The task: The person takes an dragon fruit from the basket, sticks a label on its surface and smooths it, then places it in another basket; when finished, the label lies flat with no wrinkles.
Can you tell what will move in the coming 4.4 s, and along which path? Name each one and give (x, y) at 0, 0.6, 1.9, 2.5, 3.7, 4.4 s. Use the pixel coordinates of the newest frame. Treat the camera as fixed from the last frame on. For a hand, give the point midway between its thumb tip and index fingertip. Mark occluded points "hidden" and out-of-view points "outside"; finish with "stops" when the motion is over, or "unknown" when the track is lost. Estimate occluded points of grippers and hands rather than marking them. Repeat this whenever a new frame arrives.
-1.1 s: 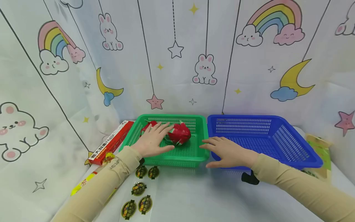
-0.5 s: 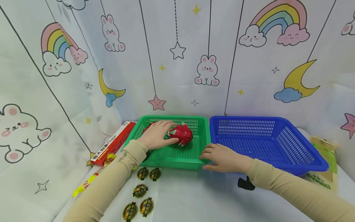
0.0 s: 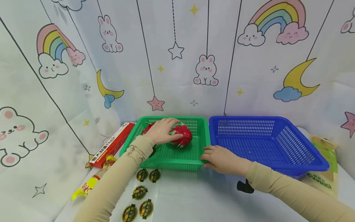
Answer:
left hand: (182, 129) (187, 128) (190, 132) (192, 138) (192, 143) (193, 145)

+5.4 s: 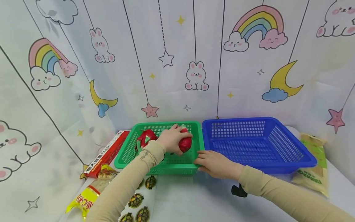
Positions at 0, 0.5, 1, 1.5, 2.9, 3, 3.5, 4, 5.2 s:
red dragon fruit: (182, 141) (182, 142) (186, 146) (191, 153) (200, 186) (200, 190) (203, 201) (204, 206) (206, 209)
left hand: (189, 146) (190, 148) (194, 152) (199, 161) (210, 199) (211, 203) (217, 220) (215, 215) (213, 214)
right hand: (198, 168) (199, 168) (201, 156) (202, 155) (206, 184) (207, 188) (210, 203) (211, 210) (211, 211)

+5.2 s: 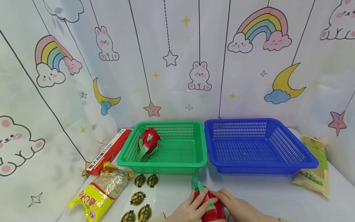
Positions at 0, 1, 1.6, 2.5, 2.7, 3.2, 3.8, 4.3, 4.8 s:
white sheet of round stickers: (141, 200) (141, 200) (141, 200) (141, 200) (141, 200) (142, 198) (147, 201) (153, 196) (155, 188)
round black and gold label: (138, 198) (138, 198) (138, 198) hidden hidden (138, 200) (143, 205) (152, 197) (158, 185)
left hand: (216, 212) (206, 207) (192, 193) (146, 191) (145, 191) (140, 190) (147, 193) (153, 191) (161, 177)
right hand: (214, 210) (215, 207) (215, 207) (214, 208) (214, 208) (214, 207) (214, 207) (214, 207) (209, 192)

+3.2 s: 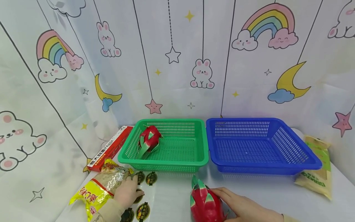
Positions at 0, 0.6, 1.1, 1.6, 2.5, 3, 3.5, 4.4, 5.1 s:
white sheet of round stickers: (143, 198) (148, 202) (156, 198) (161, 187) (175, 178) (175, 183) (175, 182) (176, 181) (172, 183)
round black and gold label: (138, 197) (144, 203) (153, 196) (159, 184) (174, 173) (180, 178) (181, 180) (176, 178) (182, 180)
left hand: (141, 188) (148, 190) (154, 189) (162, 175) (176, 164) (182, 169) (185, 169) (177, 161) (172, 164)
right hand: (215, 207) (214, 207) (215, 207) (210, 192) (191, 183) (187, 177) (188, 174) (186, 178) (192, 181)

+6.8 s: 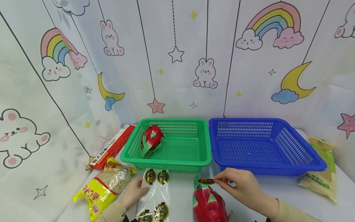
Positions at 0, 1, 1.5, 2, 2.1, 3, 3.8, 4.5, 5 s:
red dragon fruit: (209, 204) (209, 204) (209, 204) (209, 204) (211, 206) (202, 201) (199, 202) (195, 202) (195, 202)
round black and gold label: (206, 181) (209, 182) (210, 182) (210, 185) (210, 185) (212, 195) (210, 207) (203, 209) (201, 209)
left hand: (150, 187) (138, 186) (148, 187) (197, 198) (206, 203) (201, 204) (201, 203) (196, 204) (196, 203)
right hand: (217, 183) (218, 184) (220, 184) (218, 185) (218, 184) (218, 191) (215, 201) (207, 202) (204, 200)

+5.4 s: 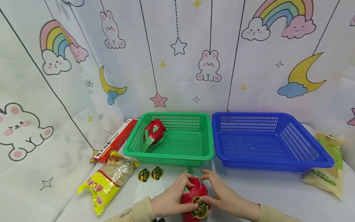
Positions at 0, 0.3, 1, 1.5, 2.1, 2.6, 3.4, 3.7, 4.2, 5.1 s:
left hand: (196, 198) (196, 198) (200, 204) (202, 200) (201, 197) (201, 199) (200, 200) (199, 197) (199, 193) (201, 203)
right hand: (200, 191) (195, 188) (200, 192) (198, 196) (198, 199) (198, 194) (194, 194) (193, 193) (196, 198) (196, 201)

